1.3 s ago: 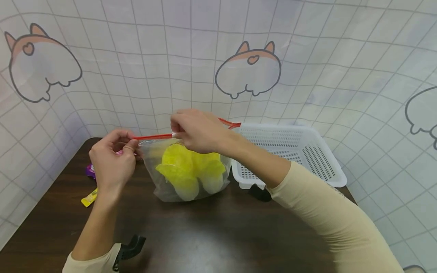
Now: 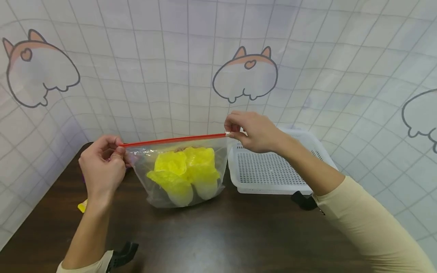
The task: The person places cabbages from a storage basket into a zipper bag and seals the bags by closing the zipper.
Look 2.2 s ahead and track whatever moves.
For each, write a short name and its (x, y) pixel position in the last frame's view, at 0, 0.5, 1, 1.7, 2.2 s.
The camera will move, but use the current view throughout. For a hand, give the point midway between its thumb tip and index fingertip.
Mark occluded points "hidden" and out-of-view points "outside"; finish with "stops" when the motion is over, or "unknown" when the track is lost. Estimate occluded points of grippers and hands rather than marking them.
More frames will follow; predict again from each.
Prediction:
clear zipper bag with red seal, containing cabbages: (180, 171) (181, 171) (180, 166) (179, 157) (186, 181)
left hand: (124, 148) (127, 145) (128, 137) (127, 144) (136, 195)
right hand: (228, 135) (233, 138) (229, 129) (226, 132) (238, 178)

